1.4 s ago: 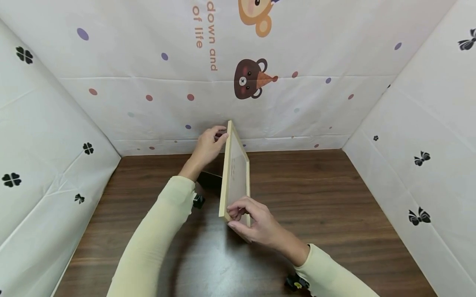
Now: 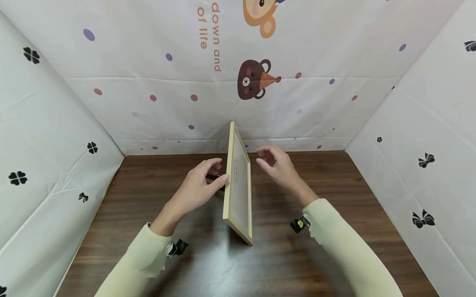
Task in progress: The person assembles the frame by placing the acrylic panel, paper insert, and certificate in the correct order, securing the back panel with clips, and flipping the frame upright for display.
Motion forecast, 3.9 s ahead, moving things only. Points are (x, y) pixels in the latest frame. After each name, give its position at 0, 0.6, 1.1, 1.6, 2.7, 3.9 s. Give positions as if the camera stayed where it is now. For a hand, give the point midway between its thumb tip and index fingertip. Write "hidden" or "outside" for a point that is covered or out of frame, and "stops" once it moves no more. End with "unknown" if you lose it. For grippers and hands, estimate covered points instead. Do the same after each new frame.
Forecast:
wooden picture frame with certificate: (239, 181) (239, 179) (238, 183) (240, 185) (243, 180) (244, 170)
left hand: (227, 168) (233, 182) (230, 182) (224, 180) (204, 159) (198, 140)
right hand: (259, 156) (237, 131) (235, 133) (251, 132) (283, 142) (290, 144)

